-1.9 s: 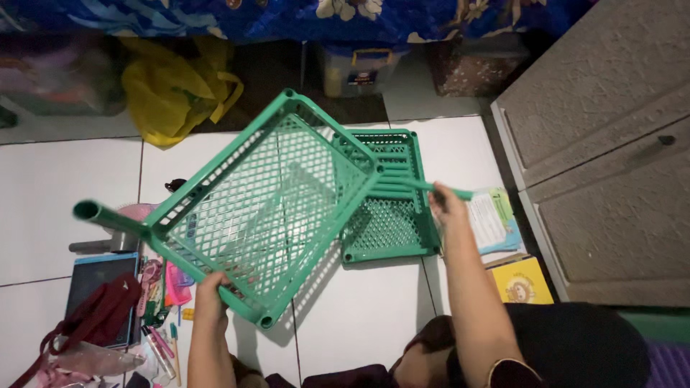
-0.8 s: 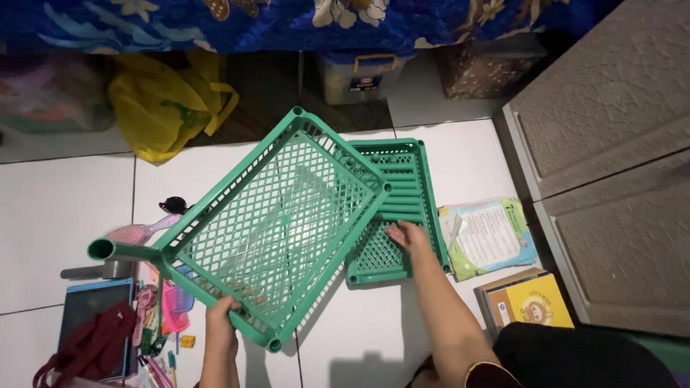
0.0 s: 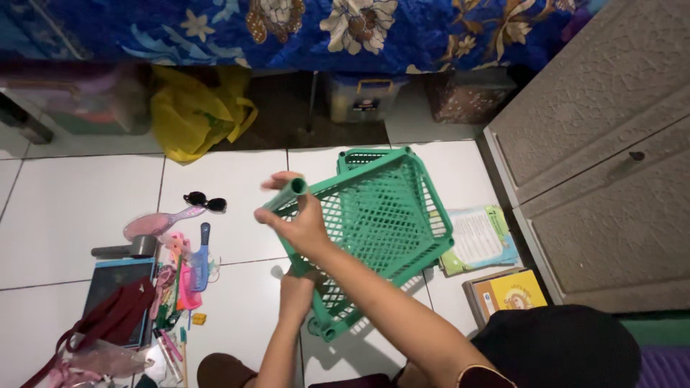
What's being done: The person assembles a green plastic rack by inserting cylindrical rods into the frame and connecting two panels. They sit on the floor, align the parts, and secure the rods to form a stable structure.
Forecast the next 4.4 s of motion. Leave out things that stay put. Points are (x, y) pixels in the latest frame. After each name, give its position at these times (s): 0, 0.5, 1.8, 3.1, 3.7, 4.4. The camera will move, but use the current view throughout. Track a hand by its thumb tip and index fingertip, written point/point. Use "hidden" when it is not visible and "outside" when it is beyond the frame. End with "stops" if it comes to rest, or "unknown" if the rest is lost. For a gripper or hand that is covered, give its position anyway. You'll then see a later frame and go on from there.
green lattice rack tray: (369, 235) (375, 243) (273, 204) (290, 187) (310, 236) (311, 267)
long green plastic rod: (284, 197) (302, 195) (393, 236) (392, 220) stops
short green plastic foot: hidden hidden hidden (342, 260) (336, 240) (347, 252)
short green plastic foot: hidden hidden hidden hidden (352, 324) (347, 360)
short green plastic foot: hidden hidden hidden (331, 93) (297, 152) (317, 172)
left hand: (315, 274)/(315, 271) (321, 282)/(321, 281) (262, 270)/(258, 257) (279, 260)/(292, 250) (313, 279)/(312, 318) (274, 268)/(290, 280)
right hand: (259, 210)/(274, 186) (266, 199)/(285, 213) (395, 228)/(397, 230) (332, 258)/(330, 257) (324, 237)/(341, 247) (338, 250)/(343, 245)

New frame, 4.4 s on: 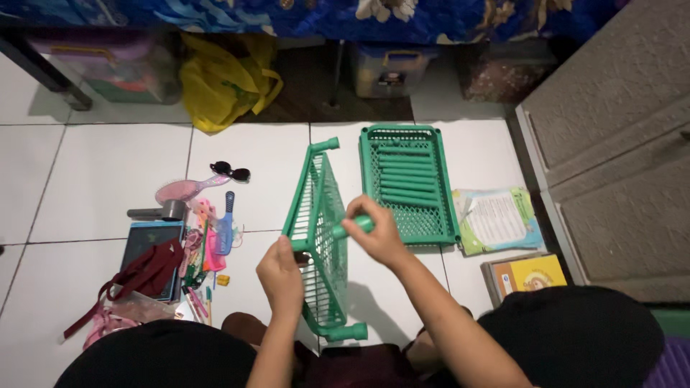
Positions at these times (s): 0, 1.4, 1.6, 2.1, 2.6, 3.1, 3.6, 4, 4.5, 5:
green lattice rack tray: (320, 239) (294, 206) (291, 209) (288, 209) (280, 230) (270, 219) (279, 220) (275, 219) (267, 222) (267, 223)
short green plastic foot: (356, 225) (383, 230) (379, 232) (380, 226) stops
short green plastic foot: (351, 332) (355, 278) (355, 277) (364, 267) (355, 258) (384, 233) (391, 204) (405, 189) (402, 221) (392, 230)
short green plastic foot: hidden (332, 170) (330, 170) (327, 164) (338, 191) (350, 219) (363, 216) (373, 214) (362, 215) (363, 210)
short green plastic foot: (329, 143) (281, 109) (276, 110) (257, 112) (272, 135) (286, 159) (312, 159) (310, 150) (298, 153) (300, 147)
left hand: (282, 239)/(299, 251) (230, 243)/(254, 260) (226, 243)/(254, 251) (213, 248)/(243, 239) (279, 238)/(274, 229) (255, 232)/(250, 219) (255, 232)/(253, 221) (245, 233)/(242, 221) (236, 239)/(235, 225) (237, 240)/(235, 228)
right hand: (347, 223)/(353, 219) (382, 237)/(382, 224) (378, 240)/(377, 224) (355, 265)/(369, 270) (350, 243)/(355, 259) (395, 237)/(385, 221) (407, 204)/(384, 195) (415, 198)/(413, 177) (396, 225)/(403, 215) (391, 236)/(392, 228)

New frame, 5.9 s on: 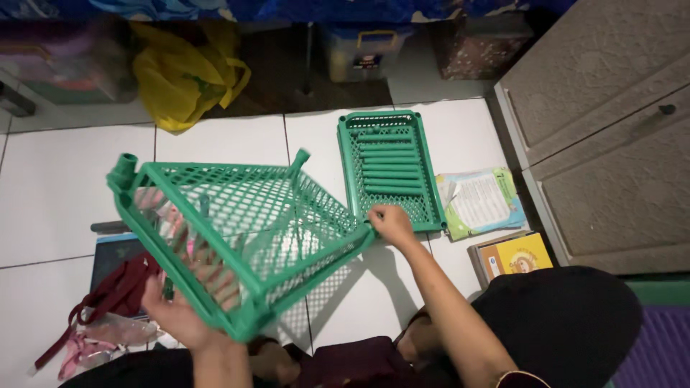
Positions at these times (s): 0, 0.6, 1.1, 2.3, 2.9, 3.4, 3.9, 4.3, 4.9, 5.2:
green lattice rack tray: (243, 235) (210, 174) (215, 186) (213, 191) (216, 196) (211, 190) (226, 213) (213, 212) (219, 207) (220, 207)
short green plastic foot: (373, 221) (345, 249) (347, 267) (399, 205) (387, 219) stops
short green plastic foot: (300, 158) (302, 176) (343, 184) (329, 191) (329, 195) (339, 192) (364, 217) (382, 189) (413, 197) (405, 214)
left hand: (154, 283)/(190, 258) (272, 229)/(259, 216) (248, 227)/(234, 209) (241, 230)/(227, 215) (243, 230)/(229, 218) (238, 231)/(228, 216) (209, 241)/(210, 223) (204, 245)/(197, 223) (220, 238)/(216, 222) (222, 238)/(214, 221)
right hand: (368, 213)/(371, 215) (338, 229)/(344, 237) (335, 261)/(351, 264) (390, 212)/(392, 202) (382, 227)/(385, 215) (373, 192)/(377, 187) (357, 213)/(363, 209) (387, 195)/(389, 184) (404, 202)/(413, 188) (399, 221)/(402, 208)

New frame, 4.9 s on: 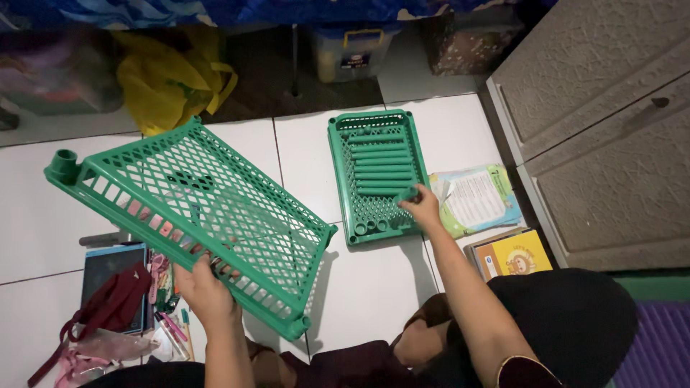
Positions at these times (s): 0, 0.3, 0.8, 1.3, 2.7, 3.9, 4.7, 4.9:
short green plastic foot: (372, 226) (372, 226) (372, 226) (372, 226) (372, 226) (372, 225) (406, 183) (389, 197)
short green plastic foot: (409, 196) (402, 214) (395, 218) (396, 223) (409, 207) hidden (394, 221) (394, 221)
right hand: (399, 202)/(409, 187) (396, 221)/(398, 207) (394, 226)/(391, 216) (391, 212)/(389, 203) (396, 214)/(406, 198) (373, 231)/(367, 222) (407, 196)/(407, 172) (387, 201)/(388, 185)

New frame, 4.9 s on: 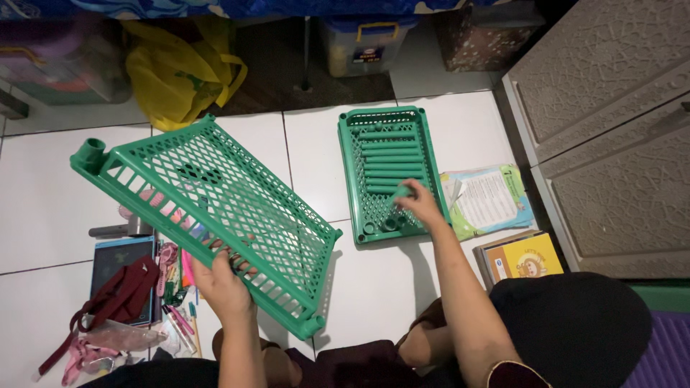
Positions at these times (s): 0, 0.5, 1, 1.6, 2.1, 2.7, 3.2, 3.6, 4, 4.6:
green lattice rack tray: (216, 221) (218, 223) (222, 218) (229, 216) (290, 204) (278, 220) (275, 225) (275, 228) (283, 221) (317, 206)
green lattice tray with rods: (391, 175) (391, 175) (391, 175) (391, 175) (394, 169) (392, 172) (390, 176) (388, 174) (375, 170) (333, 192)
long green plastic rod: (392, 182) (392, 182) (392, 182) (392, 182) (392, 182) (394, 179) (392, 183) (390, 182) (380, 178) (338, 198)
long green plastic rod: (392, 190) (392, 190) (392, 190) (392, 190) (392, 190) (395, 185) (393, 189) (391, 189) (381, 186) (340, 206)
short green plastic foot: (369, 228) (369, 228) (369, 228) (369, 228) (369, 228) (367, 227) (366, 230) (362, 232) (354, 232) (313, 261)
short green plastic foot: (400, 196) (379, 216) (380, 222) (382, 224) (382, 224) (380, 225) (379, 230) (375, 230) (368, 231) (329, 257)
short green plastic foot: (389, 225) (389, 225) (389, 225) (389, 225) (389, 225) (391, 224) (390, 228) (387, 229) (381, 228) (344, 253)
short green plastic foot: (402, 222) (402, 222) (402, 222) (402, 222) (402, 222) (406, 221) (404, 206) (401, 203) (392, 199) (353, 220)
left hand: (223, 250)/(222, 237) (226, 251)/(223, 239) (227, 248)/(226, 235) (236, 247)/(231, 234) (304, 224)/(289, 212) (322, 216)/(310, 213) (308, 236)/(300, 227) (245, 263)/(220, 260) (248, 269)/(236, 258) (286, 256)/(274, 241)
right hand: (397, 200)/(399, 184) (380, 222)/(376, 209) (379, 230)/(376, 218) (395, 215)/(397, 203) (415, 210)/(402, 223) (414, 213)/(398, 219) (414, 220)/(401, 224) (411, 222)/(400, 224) (407, 222)/(396, 224) (372, 245)/(362, 248)

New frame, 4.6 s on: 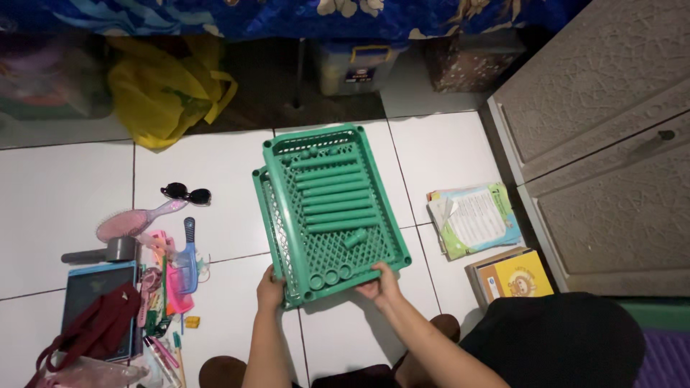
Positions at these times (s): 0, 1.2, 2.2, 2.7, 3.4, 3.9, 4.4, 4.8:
green lattice rack tray: (318, 224) (318, 229) (362, 211) (383, 197) stops
green lattice tray with rods: (335, 211) (316, 222) (361, 206) (384, 194) stops
long green plastic rod: (340, 217) (322, 227) (368, 212) (405, 201) stops
long green plastic rod: (342, 225) (324, 236) (369, 219) (411, 206) stops
short green plastic foot: (316, 281) (296, 293) (343, 268) (356, 265) (375, 262) (375, 262) hidden hidden
short green plastic foot: (331, 277) (310, 289) (353, 268) (367, 265) (389, 259) (389, 259) hidden hidden
short green plastic foot: (345, 272) (325, 282) (364, 266) (368, 269) (373, 274) hidden hidden hidden
short green plastic foot: (354, 238) (337, 249) (376, 236) (399, 229) (399, 229) (399, 229) hidden hidden
worn booklet with green and blue border: (474, 220) (474, 220) (474, 220) (474, 220) (474, 220) (478, 221) (473, 187) (473, 187)
left hand: (286, 276)/(273, 259) (263, 262)/(277, 266) (325, 226)/(311, 211) (387, 214)/(386, 198) (446, 220)/(439, 199) (450, 217)/(447, 212) (441, 177)/(446, 169) (439, 177)/(444, 169)
right hand: (373, 264)/(362, 266) (355, 277)/(358, 289) (407, 244)/(410, 221) (471, 229)/(466, 211) (477, 230)/(499, 214) (471, 251)/(489, 254) (481, 242)/(483, 249) (482, 237)/(491, 249)

